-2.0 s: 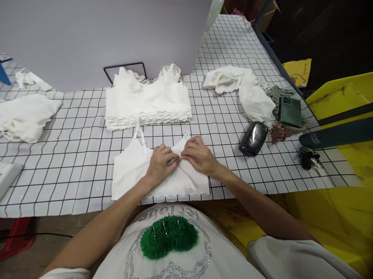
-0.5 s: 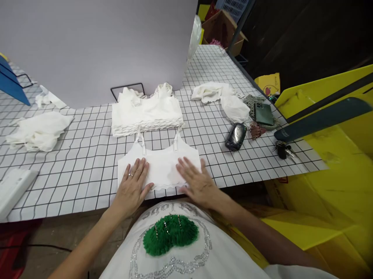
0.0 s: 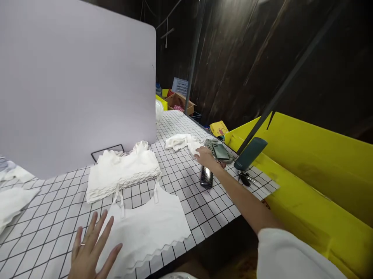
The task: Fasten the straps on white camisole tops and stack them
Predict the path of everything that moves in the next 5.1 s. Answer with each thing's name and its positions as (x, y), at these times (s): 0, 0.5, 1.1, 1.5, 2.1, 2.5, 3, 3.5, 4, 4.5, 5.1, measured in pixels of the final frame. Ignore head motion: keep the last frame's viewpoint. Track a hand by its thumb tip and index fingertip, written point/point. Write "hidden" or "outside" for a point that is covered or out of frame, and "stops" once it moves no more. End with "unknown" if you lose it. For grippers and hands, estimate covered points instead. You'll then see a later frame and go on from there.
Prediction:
white camisole top: hidden hidden (162, 228) (155, 223) (149, 216) (144, 194) (127, 195) (122, 193) (125, 199) (120, 205) (114, 192)
white camisole top: (195, 147) (190, 136) (163, 161) (166, 144) (183, 164) (188, 161) (193, 158) (189, 162) stops
left hand: (114, 245)/(116, 218) (111, 227)/(112, 204) (139, 161)/(143, 167) (125, 161)/(130, 165) (141, 209)/(142, 207) (147, 189)/(145, 192) (112, 176)/(122, 173) (96, 171)/(103, 173) (97, 177)/(90, 198) (119, 173)/(120, 180) (76, 174)/(70, 176)
right hand: (195, 155)/(194, 153) (200, 110)/(199, 115) (172, 106)/(176, 112) (186, 100)/(190, 108) (169, 208)/(168, 206) (161, 172)/(156, 166) (180, 161)/(176, 156) (153, 167)/(153, 170) (141, 166)/(148, 164) (126, 174)/(133, 164) (155, 162)/(160, 157)

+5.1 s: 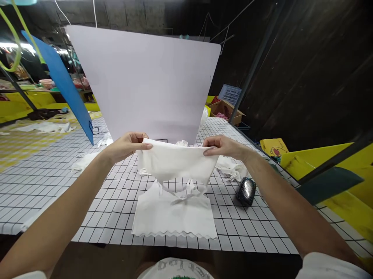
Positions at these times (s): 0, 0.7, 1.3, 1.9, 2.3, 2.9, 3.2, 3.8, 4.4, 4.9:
white camisole top: (177, 164) (163, 173) (169, 161) (168, 162) (171, 144) (171, 179) (173, 192) (174, 208) (174, 213) (173, 210)
left hand: (155, 146)/(149, 147) (175, 142)/(169, 144) (136, 140)/(133, 146) (132, 140)/(128, 147) (134, 127)/(131, 121) (140, 174)/(141, 175) (139, 201)/(142, 201) (154, 224)/(159, 206) (150, 168)/(149, 168) (150, 167)/(153, 164)
right hand: (202, 155)/(206, 153) (176, 162)/(169, 151) (202, 154)/(199, 155) (205, 149)/(207, 154) (207, 128)/(214, 127) (204, 177)/(205, 180) (211, 199)/(207, 202) (195, 238)/(192, 205) (163, 169)/(163, 171) (164, 156)/(161, 156)

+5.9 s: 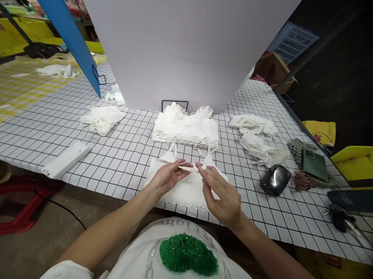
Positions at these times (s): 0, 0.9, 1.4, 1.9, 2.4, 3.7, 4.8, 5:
left hand: (181, 159)/(186, 161) (169, 147)/(175, 148) (176, 164)/(176, 163) (175, 165)/(176, 172) (182, 166)/(182, 167) (174, 181)/(176, 186) (173, 175)/(170, 176) (174, 169)/(172, 171)
right hand: (206, 182)/(200, 169) (183, 195)/(189, 197) (176, 159)/(181, 166) (178, 154)/(184, 163) (178, 153)/(181, 164) (172, 164)/(174, 169) (170, 174)/(173, 176) (173, 169)/(174, 172)

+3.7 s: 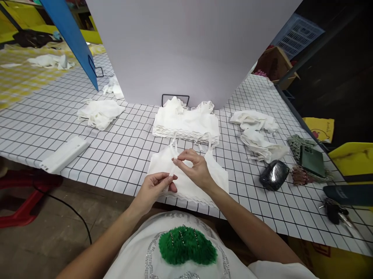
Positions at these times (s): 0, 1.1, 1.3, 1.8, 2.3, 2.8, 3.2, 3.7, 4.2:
left hand: (175, 176)/(178, 180) (175, 170)/(172, 171) (175, 164)/(173, 166) (173, 165)/(170, 161) (174, 164)/(175, 163) (175, 163)/(176, 165) (175, 164)/(175, 166) (172, 163)/(169, 164) (169, 163)/(167, 162)
right hand: (174, 159)/(175, 163) (172, 169)/(174, 170) (174, 164)/(176, 166) (181, 155)/(181, 158) (181, 156)/(182, 161) (180, 160)/(183, 165) (179, 158)/(182, 164) (170, 139)/(176, 140) (168, 126)/(170, 131)

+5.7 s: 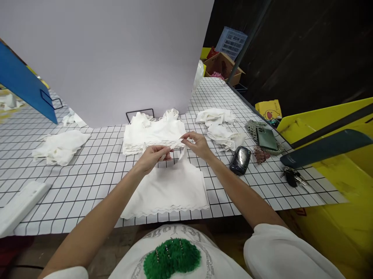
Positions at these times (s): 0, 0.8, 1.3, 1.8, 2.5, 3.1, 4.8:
white camisole top: (167, 190) (169, 193) (169, 188) (167, 189) (166, 188) (167, 187) (163, 199)
white camisole top: (225, 136) (225, 136) (225, 136) (225, 136) (225, 136) (225, 136) (226, 123)
left hand: (173, 147)/(170, 156) (178, 167)/(174, 166) (178, 164)/(175, 166) (176, 178)/(174, 174) (178, 177)/(175, 179) (178, 178)/(174, 179) unknown
right hand: (180, 140)/(180, 140) (174, 165)/(170, 163) (177, 162)/(177, 164) (183, 165)/(182, 169) (180, 170)/(181, 175) (176, 147)/(180, 150) (239, 92)/(236, 98)

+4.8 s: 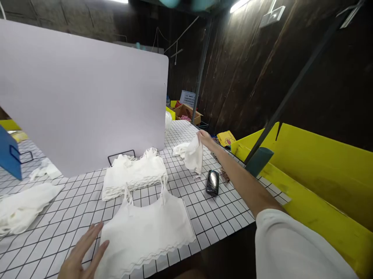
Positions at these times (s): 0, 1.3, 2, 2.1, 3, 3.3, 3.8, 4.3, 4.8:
white camisole top: (194, 154) (145, 158) (144, 163) (144, 164) (118, 168) (121, 157) (136, 163) (143, 151) (134, 144)
right hand: (195, 133)/(195, 137) (150, 131)/(141, 129) (155, 132)/(147, 125) (153, 133)/(145, 124) (145, 133)/(145, 141) (141, 140)/(133, 150) (111, 143)/(117, 144) (134, 118)/(136, 122) (154, 110)/(157, 114)

